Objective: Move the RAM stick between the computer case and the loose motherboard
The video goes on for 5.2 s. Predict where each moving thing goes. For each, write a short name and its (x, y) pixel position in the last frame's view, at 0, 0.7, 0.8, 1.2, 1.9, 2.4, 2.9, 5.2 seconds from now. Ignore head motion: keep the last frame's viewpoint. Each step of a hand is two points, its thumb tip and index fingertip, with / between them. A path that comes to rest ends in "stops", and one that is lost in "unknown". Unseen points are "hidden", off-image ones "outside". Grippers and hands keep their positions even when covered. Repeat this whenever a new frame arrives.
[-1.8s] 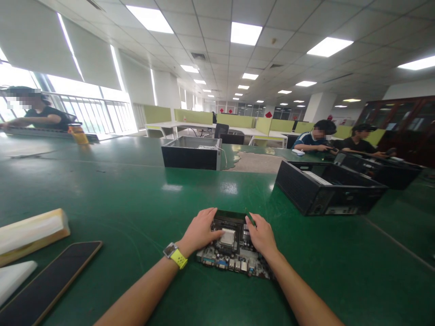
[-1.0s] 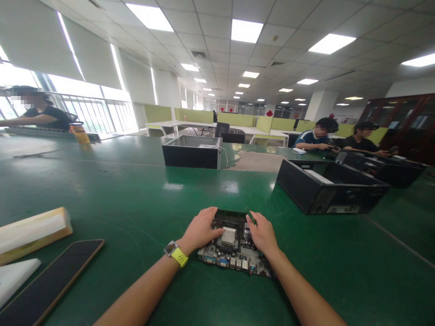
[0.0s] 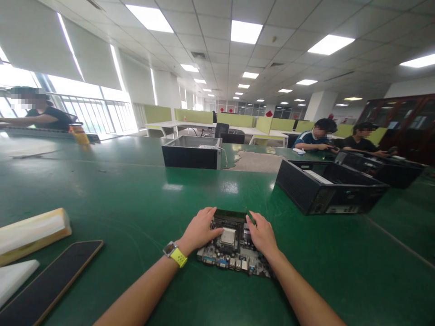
green RAM stick: (252, 218) (252, 219) (252, 219) (252, 218) (259, 216) (292, 193) hidden hidden
loose motherboard: (233, 246) (234, 247) (234, 246) (234, 246) (239, 245) (237, 242) (171, 205) (155, 200)
open black computer case with blue fan: (330, 187) (330, 187) (330, 187) (330, 187) (330, 187) (330, 187) (327, 188) (259, 249)
left hand: (222, 229)/(218, 209) (223, 230)/(218, 209) (222, 230)/(219, 209) (222, 230)/(219, 209) (236, 239)/(235, 221) (257, 270)/(256, 261) (188, 212)/(188, 207) (239, 239)/(236, 234)
right hand: (248, 218)/(246, 213) (248, 218)/(246, 213) (248, 218)/(246, 213) (248, 218)/(246, 213) (255, 212)/(250, 211) (288, 192)/(283, 191) (316, 177)/(317, 179) (266, 222)/(261, 220)

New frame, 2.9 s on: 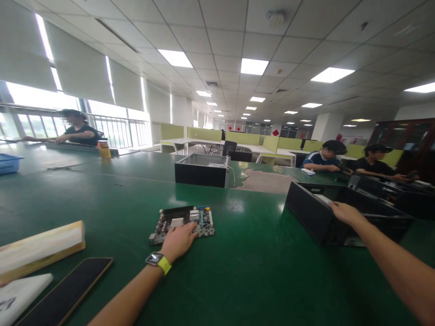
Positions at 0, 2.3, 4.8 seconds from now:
loose motherboard: (184, 225) (169, 218) (169, 218)
open black computer case with blue fan: (343, 216) (272, 282) (272, 282)
left hand: (197, 233)/(198, 227) (250, 268)/(246, 261) (248, 267)/(248, 262)
right hand: (330, 202)/(331, 204) (279, 251)/(273, 248) (280, 253)/(275, 250)

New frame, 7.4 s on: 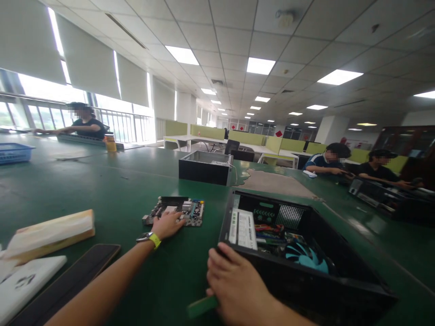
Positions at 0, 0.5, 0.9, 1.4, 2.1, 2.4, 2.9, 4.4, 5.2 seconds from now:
green RAM stick: (203, 306) (263, 254) (291, 230) (264, 251) (262, 250) (260, 249) (262, 249) hidden (265, 244)
loose motherboard: (175, 213) (227, 259) (248, 276) (243, 276) (243, 276) (243, 275) (248, 277) (163, 210) (163, 211)
open black computer case with blue fan: (292, 256) (331, 213) (330, 213) (330, 213) (330, 213) (330, 213) (330, 213) (328, 211) (315, 255)
left hand: (185, 220)/(184, 215) (239, 284)/(236, 269) (275, 321)/(260, 290) (224, 249)/(222, 243) (222, 252)/(225, 241) (224, 253)/(226, 241) (247, 279)/(243, 263) (172, 217)/(172, 212) (246, 204)/(246, 200)
right hand: (206, 300)/(207, 277) (304, 231)/(305, 233) (283, 227)/(278, 232) (260, 248)/(255, 246) (257, 251)/(254, 239) (256, 252)/(254, 237) (258, 250)/(255, 237) (327, 203)/(330, 206) (269, 245)/(265, 233)

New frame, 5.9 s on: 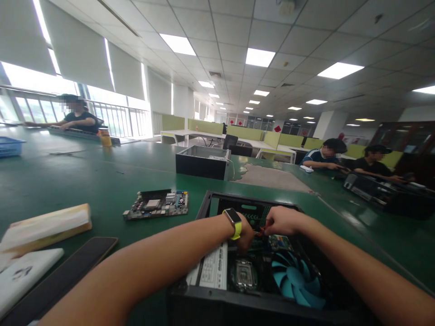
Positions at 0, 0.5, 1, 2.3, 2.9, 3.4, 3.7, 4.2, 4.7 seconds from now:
left hand: (252, 248)/(252, 245) (235, 256)/(239, 251) (252, 253)/(249, 249) (236, 257)/(237, 249) (234, 259)/(237, 249) stops
right hand: (267, 235)/(270, 235) (265, 241)/(261, 240) (268, 243)/(265, 242) stops

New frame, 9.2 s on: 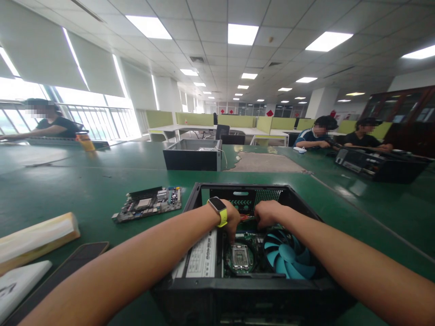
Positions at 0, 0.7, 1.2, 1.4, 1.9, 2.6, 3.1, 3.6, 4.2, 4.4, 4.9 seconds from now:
green RAM stick: hidden hidden hidden hidden hidden (209, 251) (240, 233) (263, 219) (250, 232) (251, 227) (242, 226)
loose motherboard: (150, 204) (150, 204) (150, 204) (150, 204) (147, 204) (157, 208) (206, 233) (232, 251) (225, 256) stops
open black computer case with blue fan: (252, 254) (252, 254) (252, 254) (252, 254) (262, 243) (278, 223) (309, 184) stops
left hand: (229, 249)/(227, 238) (229, 250)/(231, 238) (242, 213)/(243, 210) (190, 170)/(191, 169) (160, 209)/(158, 205) (167, 219)/(168, 213) (211, 257)/(215, 241) (245, 286)/(242, 265) (204, 228)/(204, 227) (205, 231)/(203, 234) (207, 232)/(207, 228)
right hand: (260, 230)/(260, 223) (260, 230)/(259, 223) (249, 223)/(257, 218) (250, 204)/(257, 209) unknown

